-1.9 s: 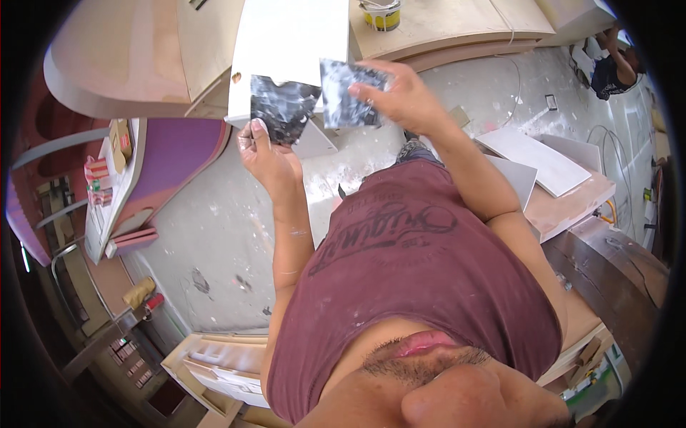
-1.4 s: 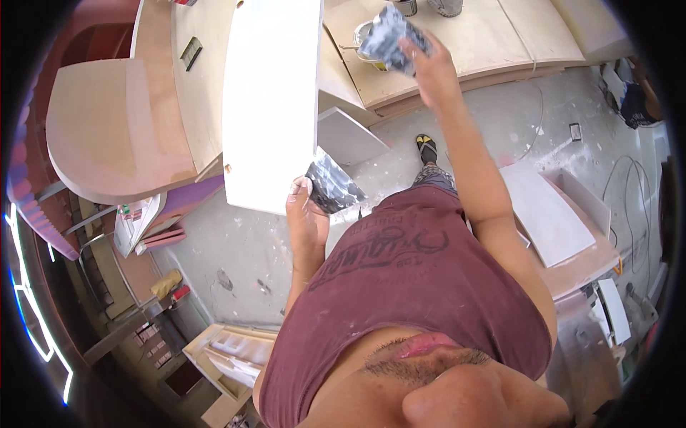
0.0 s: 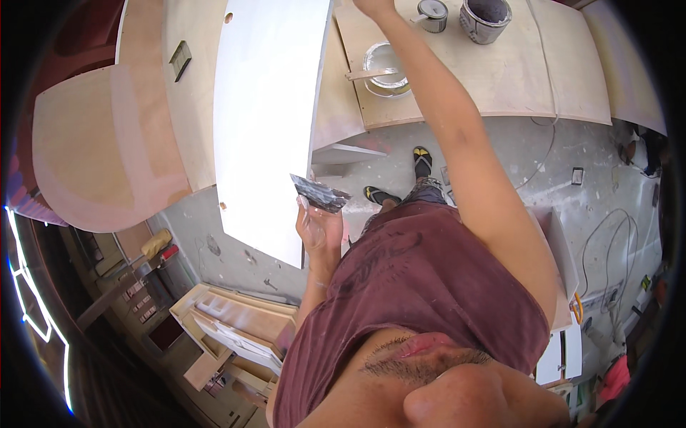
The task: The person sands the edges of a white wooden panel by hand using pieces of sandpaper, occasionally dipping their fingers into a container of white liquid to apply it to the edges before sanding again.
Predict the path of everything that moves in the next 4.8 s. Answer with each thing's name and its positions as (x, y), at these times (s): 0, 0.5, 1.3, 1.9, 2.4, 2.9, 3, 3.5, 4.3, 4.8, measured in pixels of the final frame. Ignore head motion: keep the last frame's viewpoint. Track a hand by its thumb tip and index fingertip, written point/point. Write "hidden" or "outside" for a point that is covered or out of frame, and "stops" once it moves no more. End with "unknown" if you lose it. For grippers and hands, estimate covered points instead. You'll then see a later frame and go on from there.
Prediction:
dark putty-smeared scraper blade: (319, 194) (317, 198) (314, 195) (311, 197) (307, 199) (309, 198) (310, 192) (309, 198) stops
blue-gray putty-smeared scraper blade: hidden hidden hidden hidden (352, 9) hidden hidden hidden (338, 45) (334, 64)
right hand: outside outside outside outside (357, 5)/outside outside outside outside (346, 49)/(336, 35) (344, 74)/(330, 58)

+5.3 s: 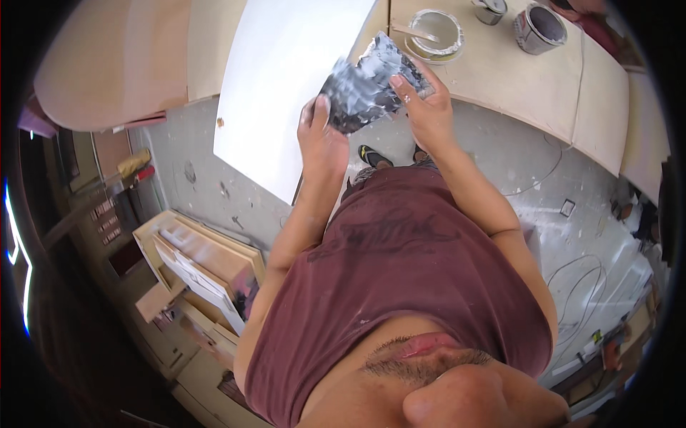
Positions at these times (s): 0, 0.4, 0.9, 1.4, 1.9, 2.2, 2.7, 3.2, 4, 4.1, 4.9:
dark putty-smeared scraper blade: (350, 97) (342, 95) (354, 156) (319, 158) (320, 159) (320, 155) (317, 156) (316, 157) (306, 144) (304, 146) (350, 150)
blue-gray putty-smeared scraper blade: (394, 67) (385, 102) (403, 33) (388, 20) (378, 37) (408, 21) (391, 33) (388, 16) (372, 24) (355, 45) (362, 34)
left hand: (321, 97)/(327, 92) (310, 93)/(314, 89) (331, 139)/(338, 129) (315, 149)/(327, 122) (316, 153)/(330, 123) (316, 148)/(330, 121) (313, 149)/(326, 122) (313, 145)/(327, 121) (309, 132)/(325, 113) (306, 138)/(319, 113) (329, 147)/(336, 132)
right hand: (395, 76)/(392, 61) (383, 101)/(380, 85) (409, 35)/(417, 19) (395, 31)/(387, 15) (382, 50)/(379, 28) (409, 26)/(406, 6) (394, 40)/(388, 22) (392, 26)/(384, 10) (377, 31)/(372, 15) (367, 56)/(359, 42) (376, 32)/(368, 26)

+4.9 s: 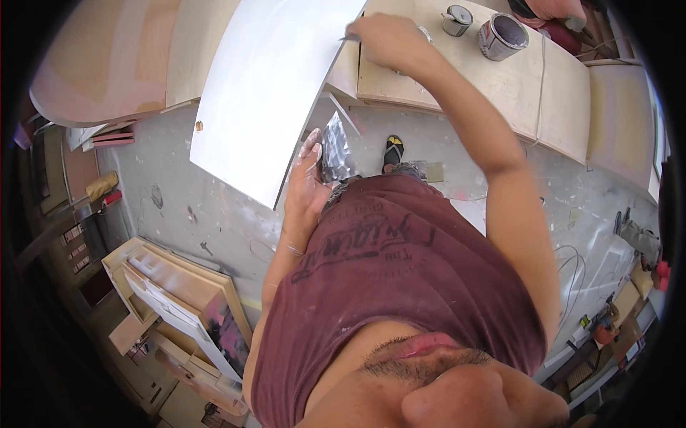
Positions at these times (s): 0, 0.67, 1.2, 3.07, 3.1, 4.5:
dark putty-smeared scraper blade: (336, 149) (330, 98) (290, 184) (230, 199) (231, 198) (231, 204)
blue-gray putty-smeared scraper blade: (352, 37) (407, 99) (377, 35) (381, 37) (384, 34) (375, 30)
left hand: (316, 145)/(321, 132) (306, 108)/(307, 97) (264, 178)/(269, 168) (217, 199)/(224, 194) (218, 198)/(224, 193) (218, 205)/(224, 207)
right hand: (366, 36)/(357, 31) (405, 98)/(401, 81) (383, 40)/(374, 30) (390, 35)/(391, 22) (397, 26)/(398, 11) (389, 23)/(386, 11)

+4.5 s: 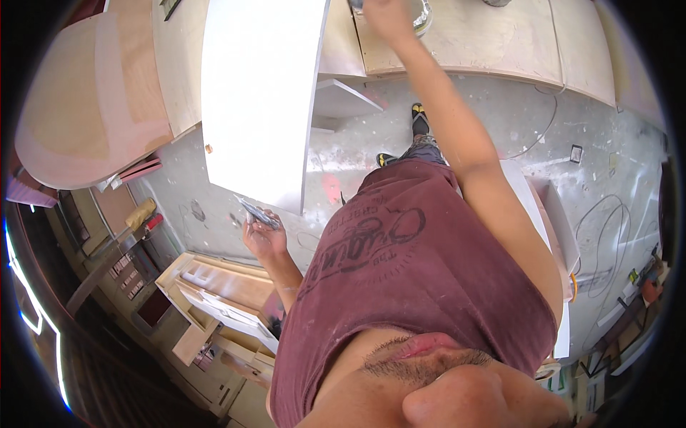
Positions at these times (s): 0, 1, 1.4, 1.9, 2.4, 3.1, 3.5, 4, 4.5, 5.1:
dark putty-smeared scraper blade: (258, 212) (265, 211) (264, 213) (263, 206) (278, 185) (286, 163) (295, 193) (247, 215) (253, 218) (253, 219)
blue-gray putty-smeared scraper blade: (356, 3) (347, 7) (353, 10) (359, 13) (347, 100) (361, 144) (371, 64) (334, 77) (331, 77) (323, 111)
left hand: (246, 216)/(252, 216) (251, 214)/(257, 207) (250, 215)/(256, 209) (250, 209)/(254, 204) (263, 193)/(263, 174) (268, 177)/(264, 159) (270, 202)/(270, 188) (236, 221)/(239, 213) (243, 224)/(245, 216) (244, 224)/(248, 220)
right hand: outside (361, 8)/outside outside (370, 4)/outside (347, 105)/(342, 84) (362, 140)/(361, 118) (372, 61)/(372, 43) (340, 90)/(336, 72) (335, 90)/(330, 74) (335, 122)/(320, 107)

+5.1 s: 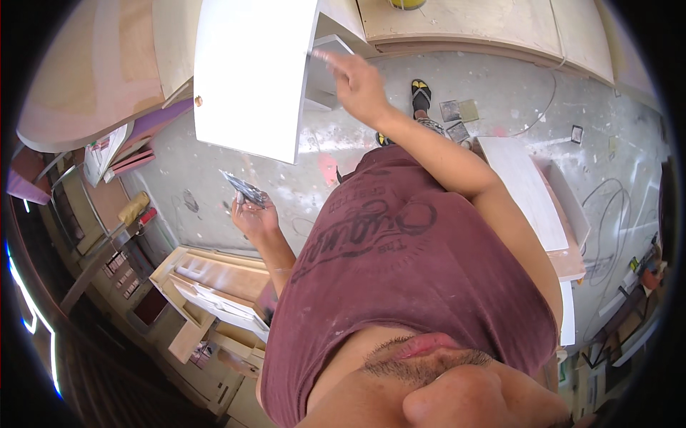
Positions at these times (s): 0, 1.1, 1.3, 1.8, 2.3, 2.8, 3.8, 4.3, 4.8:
dark putty-smeared scraper blade: (245, 189) (265, 185) (265, 185) (267, 188) (270, 171) (286, 147) (276, 182) (271, 177) (246, 170)
blue-gray putty-smeared scraper blade: (323, 57) outside outside outside (339, 59) (305, 117) (244, 156) (237, 154) (297, 170)
left hand: (235, 196)/(239, 191) (260, 179)/(265, 170) (260, 179)/(265, 171) (260, 184)/(265, 175) (257, 177)/(261, 169) (273, 157)/(269, 139) (268, 189)/(264, 176) (263, 183)/(252, 169) (242, 189)/(245, 175)
right hand: (335, 69)/(319, 52) outside outside outside (342, 56)/(339, 42) (307, 129)/(298, 99) (249, 142)/(232, 125) (270, 177)/(257, 137) (276, 152)/(282, 146)

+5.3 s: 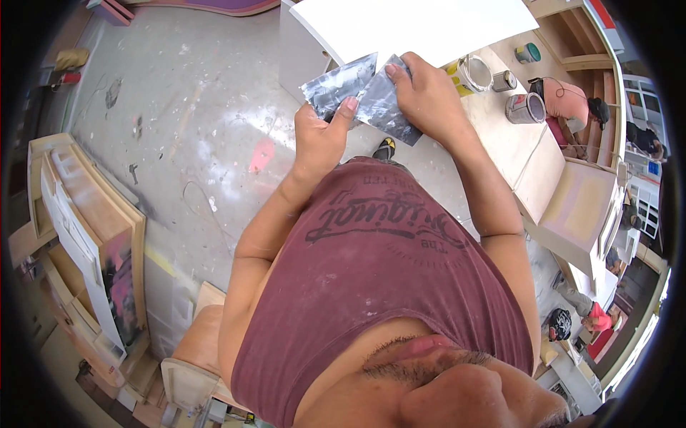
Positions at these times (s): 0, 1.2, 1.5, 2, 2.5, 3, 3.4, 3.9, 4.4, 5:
dark putty-smeared scraper blade: (338, 87) (355, 93) (362, 95) (360, 129) (358, 103) (360, 109) (354, 117) (360, 127) (341, 109) (337, 88)
blue-gray putty-smeared scraper blade: (388, 105) (407, 107) (405, 107) (385, 122) (397, 111) (398, 105) (384, 107) (389, 116) (405, 124) (376, 128)
left hand: (357, 98)/(355, 89) (380, 125)/(372, 102) (373, 124)/(373, 103) (379, 145)/(375, 126) (370, 123)/(367, 107) (367, 129)/(363, 115) (364, 130)/(358, 88) (371, 136)/(366, 89) (319, 103)/(351, 103) (331, 98)/(355, 87)
right hand: (394, 68)/(402, 69) (400, 72)/(413, 69) (399, 68)/(411, 69) (370, 96)/(381, 88) (390, 70)/(401, 73) (394, 72)/(402, 71) (379, 72)/(390, 69) (387, 78)/(401, 80) (399, 77)/(394, 80) (383, 85)/(391, 79)

